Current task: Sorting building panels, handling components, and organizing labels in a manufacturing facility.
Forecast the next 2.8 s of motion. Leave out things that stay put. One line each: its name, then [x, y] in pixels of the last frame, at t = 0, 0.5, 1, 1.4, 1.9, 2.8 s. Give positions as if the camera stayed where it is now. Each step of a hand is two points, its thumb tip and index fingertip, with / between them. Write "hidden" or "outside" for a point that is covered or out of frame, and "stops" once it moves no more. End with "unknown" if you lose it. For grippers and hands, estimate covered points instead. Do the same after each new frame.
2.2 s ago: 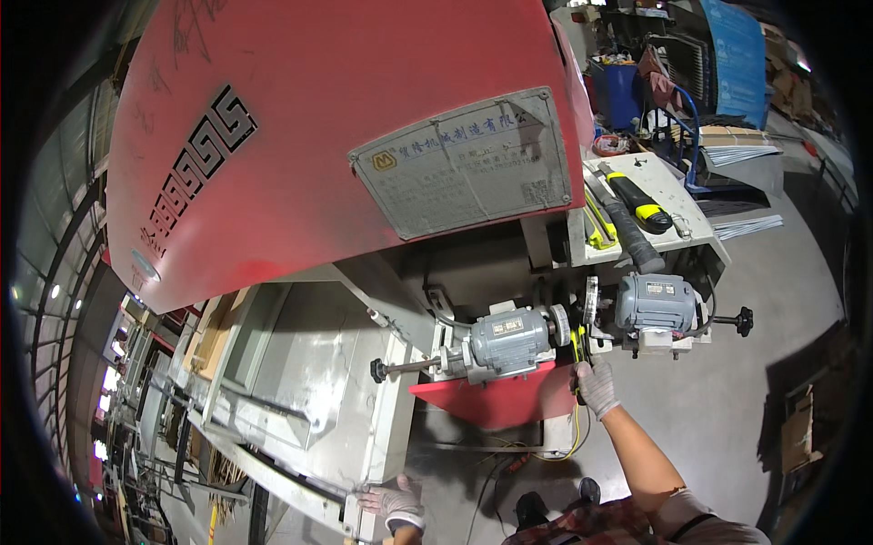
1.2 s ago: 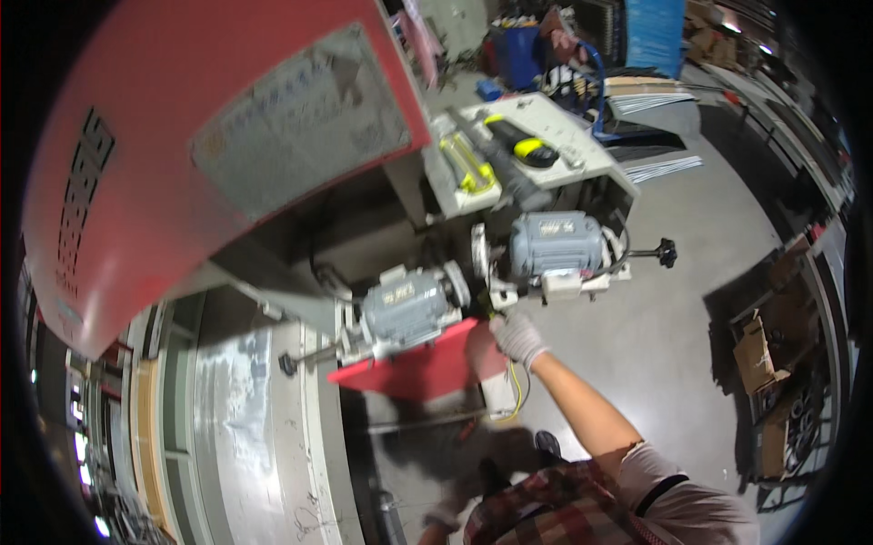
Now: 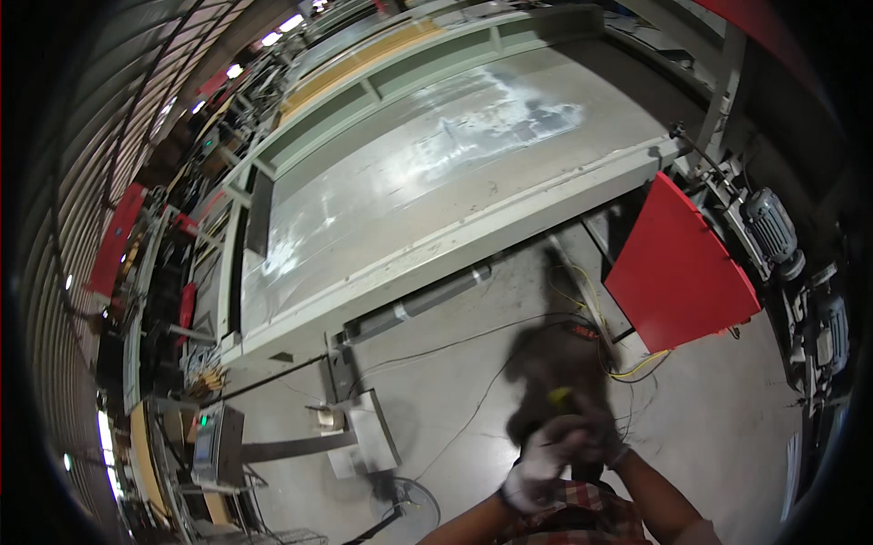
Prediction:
yellow utility knife: [561, 398] [635, 443] [687, 473] [563, 426] [528, 512] outside
thin scrap strands: hidden [683, 479] [419, 423] [340, 364] [531, 501] hidden
left hand: [555, 425]/[570, 421] [671, 479]/[673, 471] [382, 405]/[368, 408] [328, 352]/[315, 355] [533, 538]/[540, 537] [405, 524]/[412, 519]
right hand: [575, 434]/[577, 419] [721, 510]/[718, 511] [681, 484]/[678, 482] [564, 456]/[574, 442] [440, 508]/[443, 487] outside

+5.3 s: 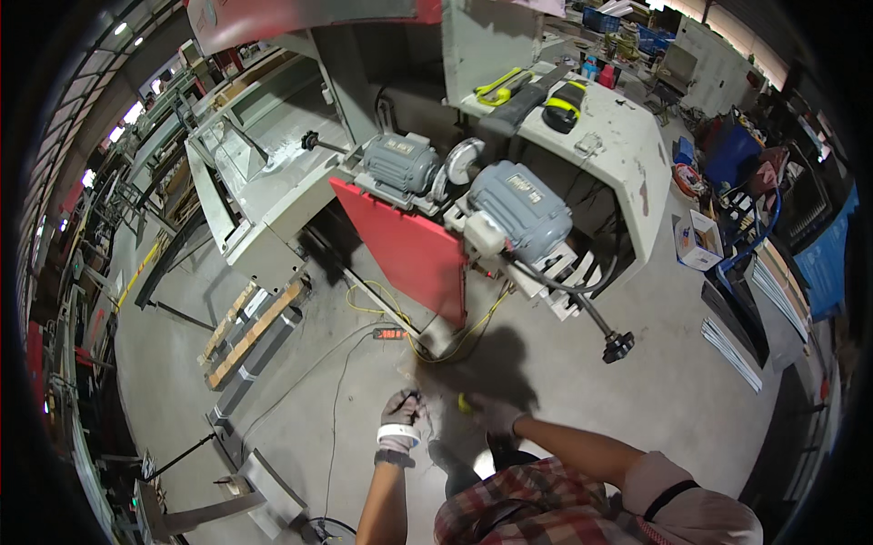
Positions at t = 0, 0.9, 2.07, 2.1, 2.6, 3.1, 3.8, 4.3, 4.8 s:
yellow utility knife: [465, 403] [538, 437] outside outside hidden hidden hidden hidden hidden
left hand: [411, 402]/[410, 394] [400, 454]/[379, 435] outside outside unknown
right hand: [477, 418]/[472, 398] [545, 447]/[547, 437] outside outside unknown

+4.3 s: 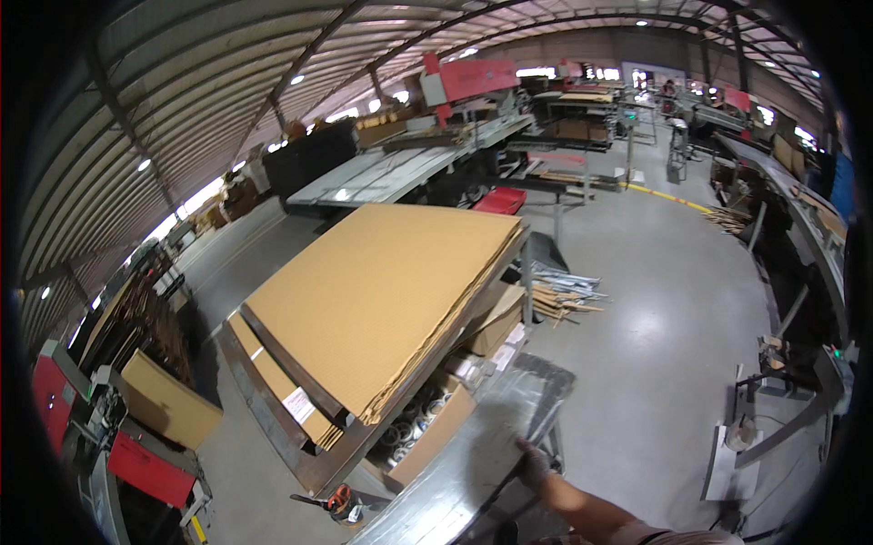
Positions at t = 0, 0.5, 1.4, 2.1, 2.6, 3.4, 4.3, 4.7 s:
metal stand with silver top: [471, 456] [590, 425] [572, 380] stops
long brown metal bar: [293, 365] [293, 365] [288, 352] [278, 348] stops
bundle of long cardboard strips: hidden hidden [309, 364] [309, 364] [315, 384] [339, 395] [353, 365] [355, 362]
left hand: outside/[385, 544] [481, 469]/[469, 464] [362, 424]/[360, 410] [341, 412]/[338, 405] [352, 405]/[359, 412] [387, 430]/[389, 436] [348, 394]/[356, 395] [341, 385]/[353, 386]
right hand: [523, 440]/[511, 439] [680, 415]/[663, 421] [383, 419]/[382, 408] [366, 411]/[359, 398] [384, 367]/[376, 355] [406, 433]/[394, 426] [393, 373]/[373, 389] [397, 377]/[380, 394]

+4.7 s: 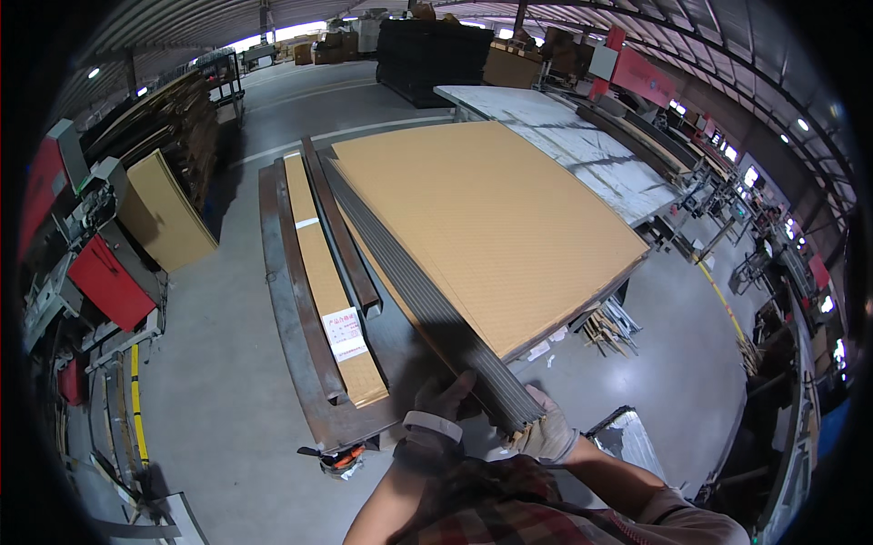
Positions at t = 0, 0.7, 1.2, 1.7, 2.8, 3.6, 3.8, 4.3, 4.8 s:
bundle of long cardboard strips: [423, 297] [439, 292] [437, 294] [442, 294] [443, 306] [449, 281] [451, 279] [400, 301] [381, 302]
left hand: [466, 372]/[471, 373] [484, 365]/[477, 375] [473, 362]/[464, 365] [461, 355]/[461, 369] [428, 310]/[425, 313] [545, 412]/[493, 359] [547, 412]/[506, 361] [470, 428]/[460, 421] [308, 463]/[302, 459]
right hand: [531, 387]/[501, 398] [546, 386]/[512, 401] [545, 388]/[510, 403] [546, 392]/[514, 406] [529, 426]/[512, 433] [544, 387]/[514, 394] [544, 389]/[512, 388] [479, 424]/[474, 409] [485, 396]/[489, 395]

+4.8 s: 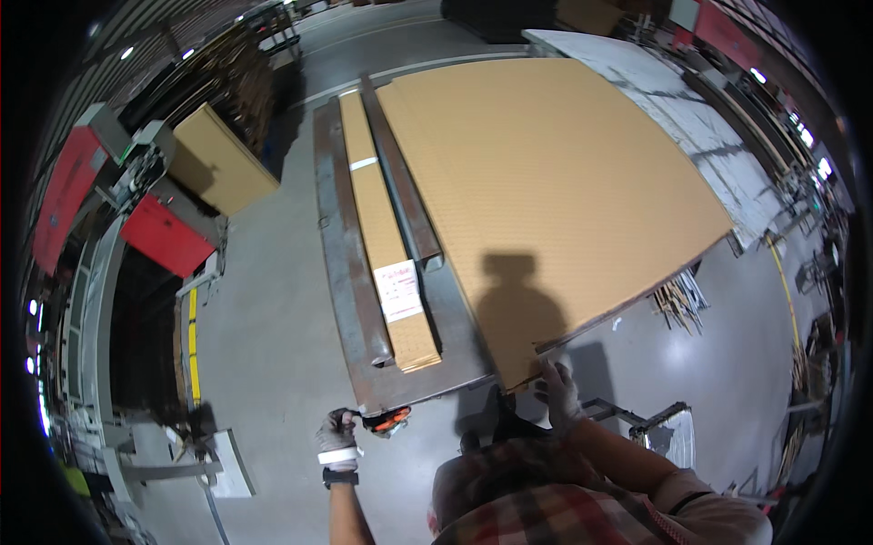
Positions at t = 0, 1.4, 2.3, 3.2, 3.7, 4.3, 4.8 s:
bundle of long cardboard strips: [447, 245] [455, 244] [454, 231] [457, 242] [446, 243] [449, 259] [454, 310]
long dark-handled knife: [351, 413] [515, 396] hidden [570, 234] stops
left hand: [350, 417]/[344, 412] [532, 312]/[515, 276] [514, 305]/[498, 269] [514, 382]/[510, 374] [504, 370]/[496, 353] [497, 384]/[494, 355] [514, 494]/[518, 478]
right hand: [544, 368]/[549, 364] [521, 409]/[536, 409] [513, 450]/[520, 436] [527, 396]/[522, 389] [515, 359]/[530, 351] [508, 366]/[525, 356] [522, 369]/[517, 368]

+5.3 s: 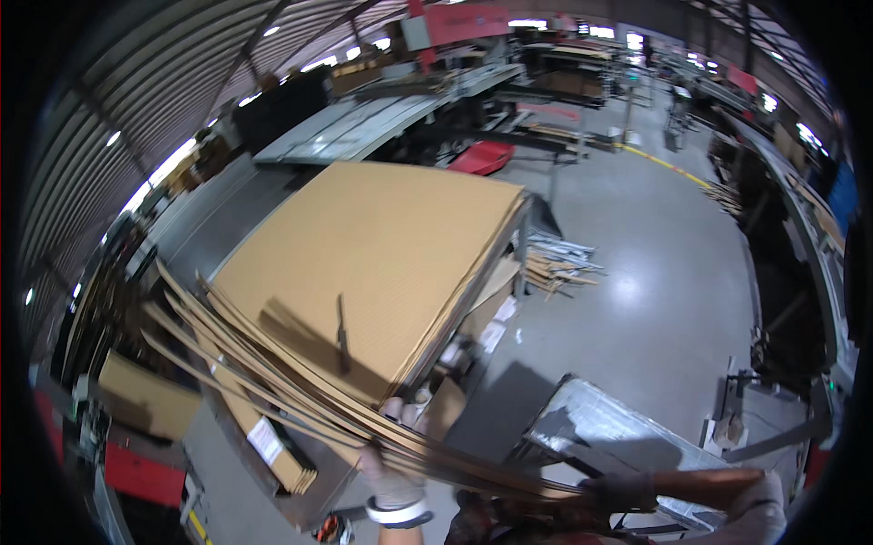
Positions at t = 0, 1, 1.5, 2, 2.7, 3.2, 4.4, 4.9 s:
bundle of long cardboard strips: [334, 416] [568, 408] [554, 366] hidden hidden hidden hidden hidden
stack of cardboard edge offcuts: hidden [409, 166] [409, 166] [409, 166] [303, 162] [316, 152] [466, 171] hidden
left hand: [365, 453]/[389, 406] [501, 412]/[504, 389] [485, 312]/[504, 299] [361, 208]/[353, 195] [354, 180]/[336, 181] [343, 177]/[333, 180] [457, 187]/[464, 188] [388, 231]/[386, 228]
right hand: [574, 509]/[565, 507] [576, 426]/[575, 422] [614, 389]/[616, 382] [366, 184]/[375, 177] [329, 184]/[335, 192] [339, 164]/[340, 169] [457, 173]/[457, 172] [379, 201]/[381, 206]

